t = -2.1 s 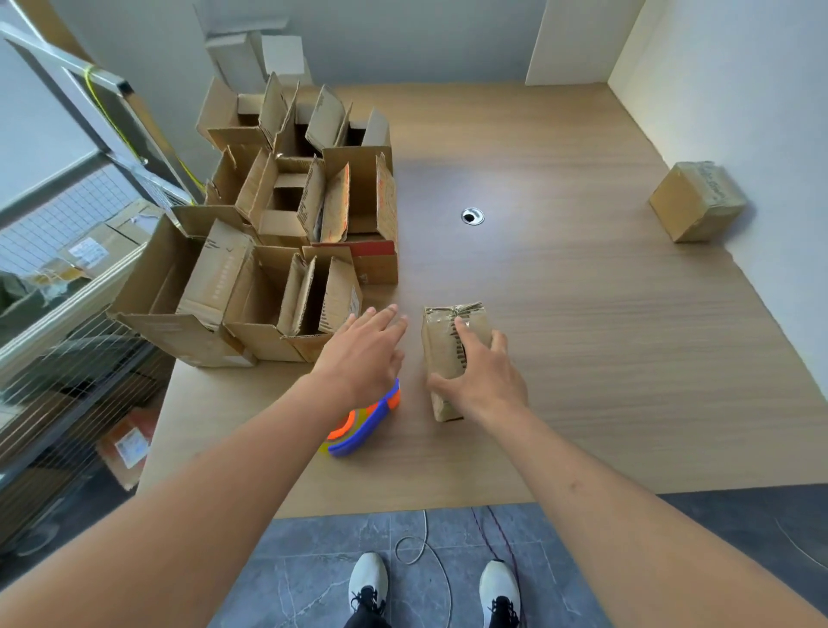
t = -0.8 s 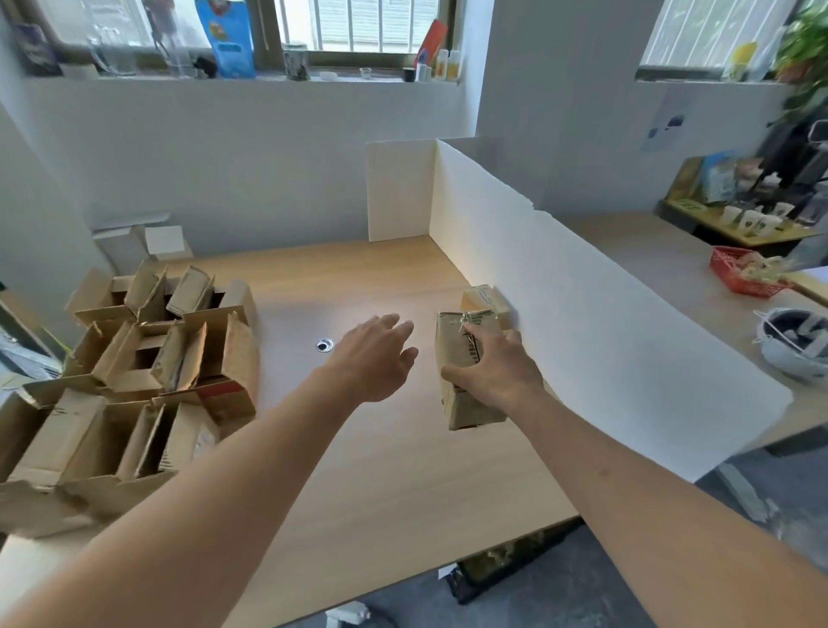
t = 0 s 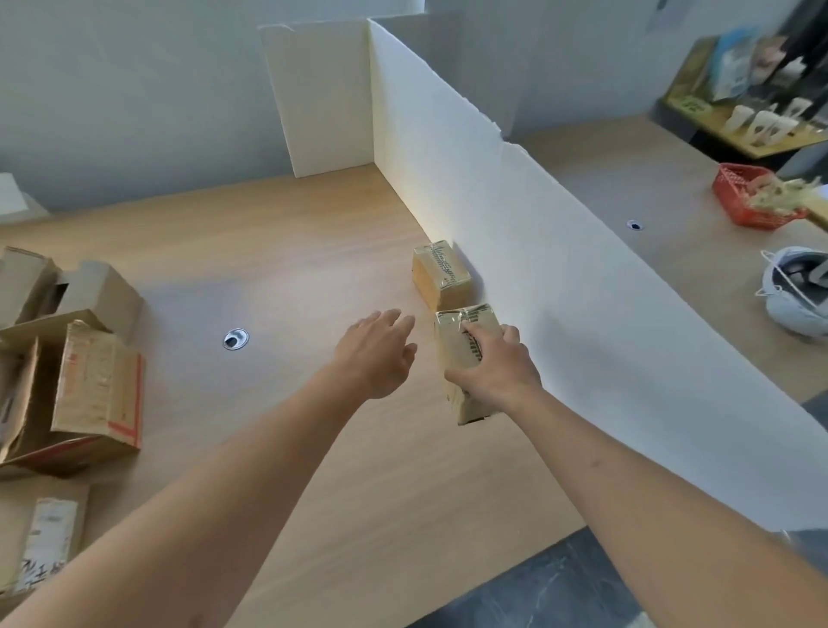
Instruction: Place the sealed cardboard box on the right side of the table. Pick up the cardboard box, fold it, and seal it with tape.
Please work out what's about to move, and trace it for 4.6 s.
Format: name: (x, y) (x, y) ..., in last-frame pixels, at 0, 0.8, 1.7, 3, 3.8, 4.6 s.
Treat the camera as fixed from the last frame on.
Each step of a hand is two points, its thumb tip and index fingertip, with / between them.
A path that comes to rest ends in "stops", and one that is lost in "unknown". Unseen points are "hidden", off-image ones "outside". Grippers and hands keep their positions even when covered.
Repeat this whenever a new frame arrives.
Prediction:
sealed cardboard box: (468, 360) (468, 333) (477, 319) stops
small cardboard box with flaps: (39, 537) (39, 537) (39, 537) (39, 537) (4, 519) outside
left hand: (411, 342)/(407, 319) (438, 337)/(430, 319) (399, 317)/(390, 294) outside outside outside
right hand: (449, 369)/(464, 322) (457, 340)/(468, 305) (419, 312)/(422, 293) outside outside outside

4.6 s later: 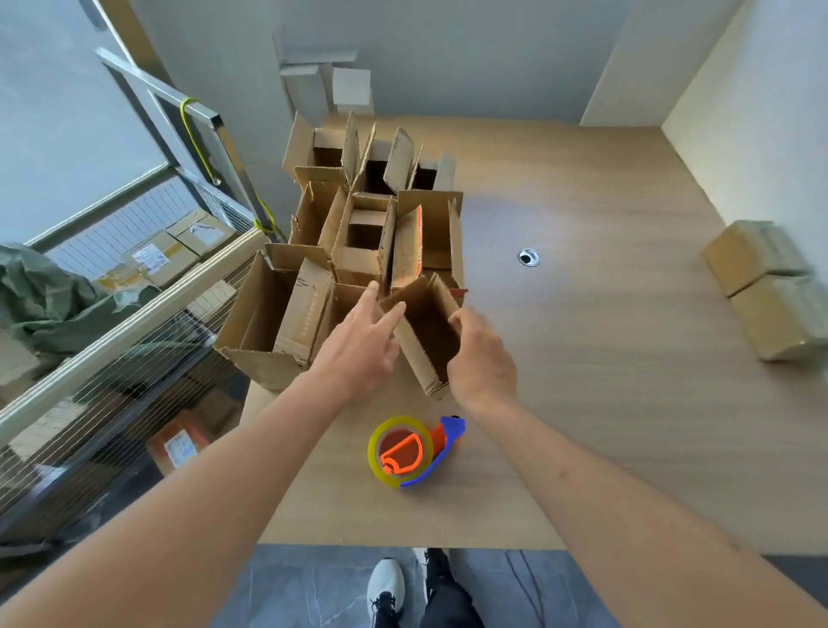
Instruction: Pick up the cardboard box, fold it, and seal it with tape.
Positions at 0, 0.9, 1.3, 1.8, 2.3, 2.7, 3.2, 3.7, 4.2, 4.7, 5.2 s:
small cardboard box with flaps: (428, 333) (565, 432) (546, 430) (539, 425) (515, 427) (507, 428) (489, 452) (506, 453) stops
blue and orange tape dispenser with yellow roll: (413, 449) (413, 449) (413, 449) (413, 449) (410, 441) (403, 434) (440, 424) (439, 425) (444, 424) (434, 436) (435, 428)
left hand: (397, 339)/(402, 299) (534, 453)/(531, 454) (525, 458)/(526, 459) (516, 435)/(499, 422) (445, 454)/(430, 424) (430, 468)/(416, 404) (442, 461)/(471, 412) (441, 464)/(489, 424) (471, 460)/(493, 423) (458, 471)/(477, 432) (452, 456)/(487, 425)
right hand: (467, 354)/(455, 318) (616, 443)/(575, 405) (590, 439)/(555, 406) (549, 427)/(546, 406) (536, 429)/(524, 414) (523, 433)/(513, 414) (519, 455)/(503, 430) (520, 430)/(509, 399) (513, 425)/(503, 422) (543, 436)/(532, 432) (569, 435)/(563, 433)

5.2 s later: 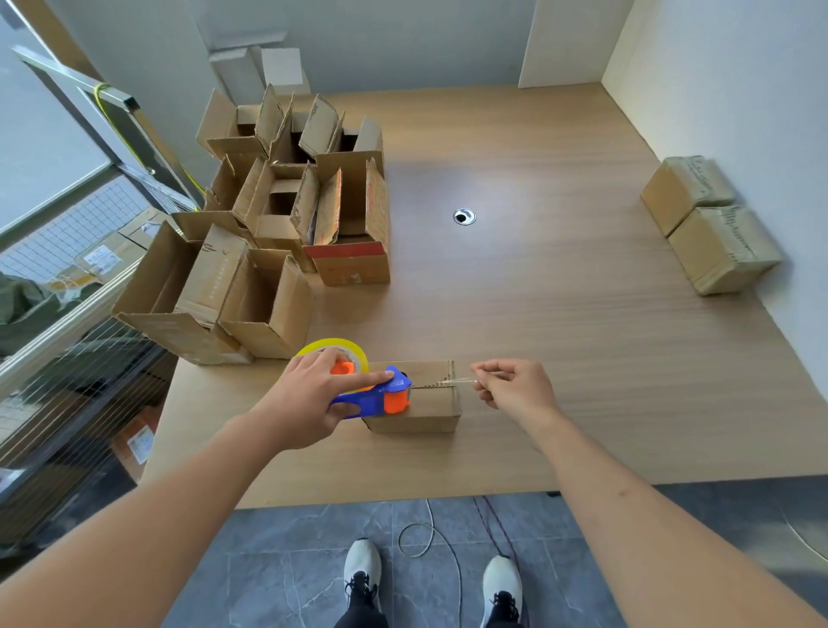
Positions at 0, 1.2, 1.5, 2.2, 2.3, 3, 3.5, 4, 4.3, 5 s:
small cardboard box with flaps: (417, 396) (415, 394) (414, 395) (402, 393) (399, 393) (389, 399) (392, 399) (406, 400) (408, 389) (402, 371)
blue and orange tape dispenser with yellow roll: (352, 381) (354, 380) (352, 380) (317, 386) (291, 389) (287, 426) (290, 437) (277, 432) (274, 424) (313, 398)
left hand: (357, 400)/(386, 365) (359, 402)/(391, 368) (359, 402)/(389, 367) (332, 381)/(365, 362) (301, 383)/(334, 367) (299, 418)/(326, 397) (301, 428)/(323, 407) (293, 416)/(314, 397) (283, 431)/(301, 372) (312, 427)/(340, 374)
right hand: (480, 372)/(474, 371) (450, 379)/(456, 367) (449, 371)/(449, 372) (442, 364)/(442, 344) (441, 364)/(440, 343) (372, 381)/(398, 352) (358, 400)/(386, 356) (355, 401)/(402, 349) (366, 422)/(379, 356) (398, 407)/(365, 369)

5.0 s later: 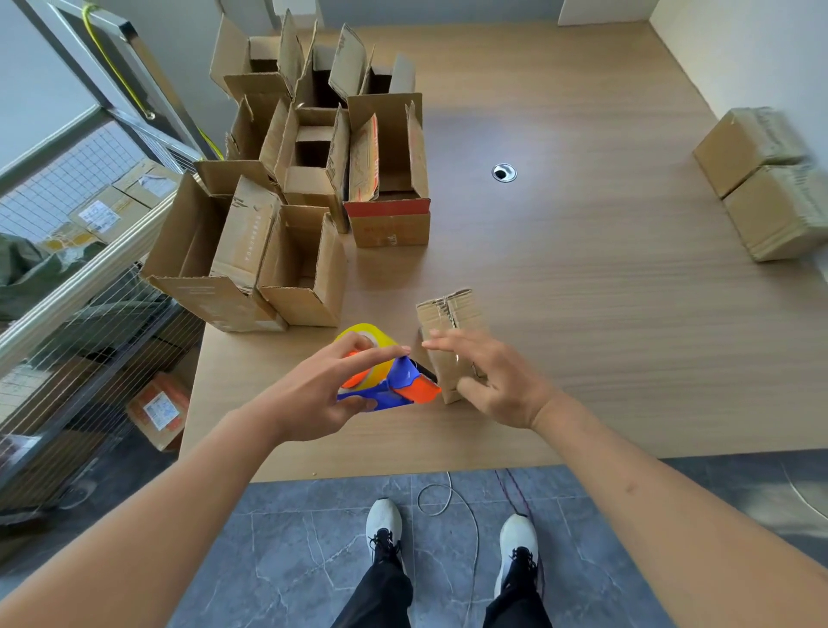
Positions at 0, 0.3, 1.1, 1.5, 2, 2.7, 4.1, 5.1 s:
blue and orange tape dispenser with yellow roll: (383, 372) (402, 370) (380, 423) (395, 420) (392, 422) (392, 422) (377, 388) (413, 416)
left hand: (372, 400)/(405, 345) (387, 393)/(427, 340) (374, 413)/(403, 376) (392, 410)/(419, 371) (388, 413)/(414, 373) (395, 396)/(413, 377) (360, 413)/(394, 356) (400, 423)/(434, 371)
right hand: (465, 380)/(428, 339) (442, 353)/(440, 353) (518, 353)/(514, 359) (505, 354)/(496, 359) (452, 377)/(440, 336) (453, 378)/(440, 339) (452, 388)/(445, 347) (457, 377)/(457, 382)

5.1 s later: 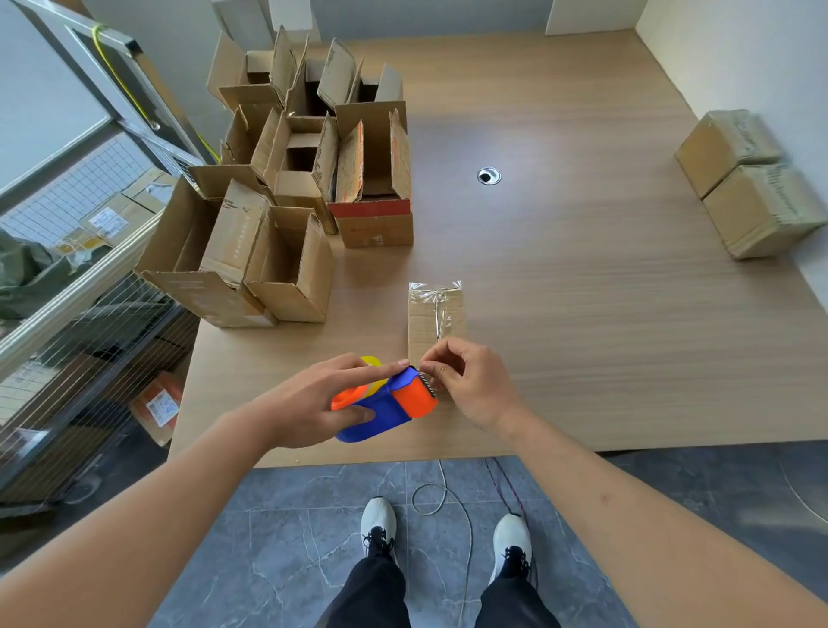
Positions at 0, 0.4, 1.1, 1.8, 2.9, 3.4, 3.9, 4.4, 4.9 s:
blue and orange tape dispenser with yellow roll: (382, 400) (350, 398) (345, 389) (343, 392) (342, 370) (319, 374) stops
left hand: (371, 407)/(402, 358) (345, 387)/(377, 353) (347, 371)/(376, 344) (344, 375)/(370, 347) (365, 387)/(364, 338) (393, 351)/(404, 327) (417, 370)/(418, 338) (418, 375)/(421, 336) (413, 377)/(424, 335)
right hand: (426, 365)/(426, 369) (477, 359)/(478, 366) (478, 354)/(477, 348) (406, 360)/(408, 321) (405, 358)/(407, 319) (427, 372)/(433, 303) (447, 362)/(443, 325) (464, 371)/(459, 336) (466, 360)/(467, 353)

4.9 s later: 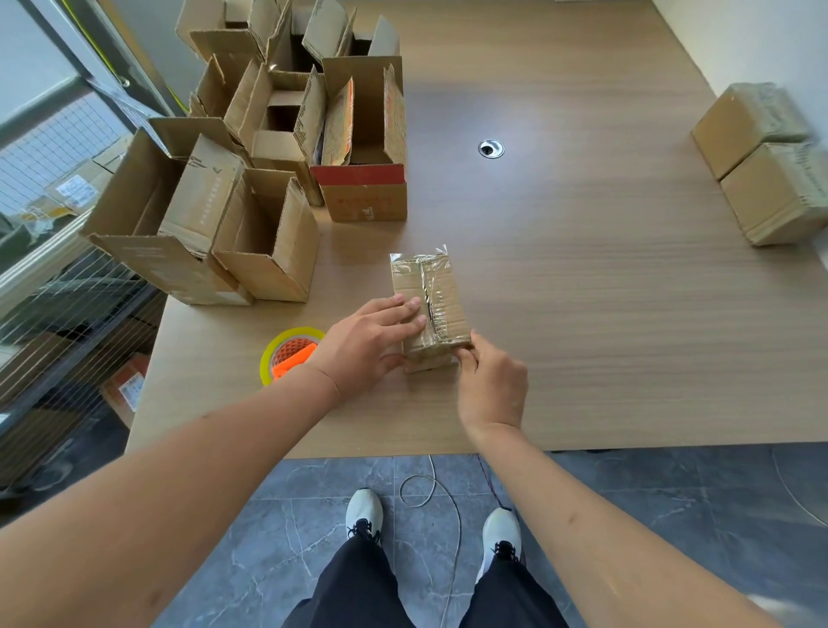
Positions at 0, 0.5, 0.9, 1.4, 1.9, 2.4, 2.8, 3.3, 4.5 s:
small cardboard box with flaps: (430, 308) (435, 303) (442, 301) (460, 306) (462, 301) (442, 303) (423, 304) stops
left hand: (403, 363)/(416, 317) (423, 342)/(444, 309) (408, 334)/(444, 310) (422, 319)/(445, 286) (431, 317)/(443, 290) (409, 336)/(426, 315) (414, 339)/(427, 316) (413, 349)/(423, 319) (388, 334)/(422, 316)
right hand: (463, 346)/(463, 338) (432, 346)/(474, 301) (437, 358)/(477, 298) (490, 345)/(493, 284) (471, 306)/(490, 270) (450, 303)/(456, 278) (438, 311)/(428, 281) (437, 346)/(428, 312) (453, 347)/(454, 304)

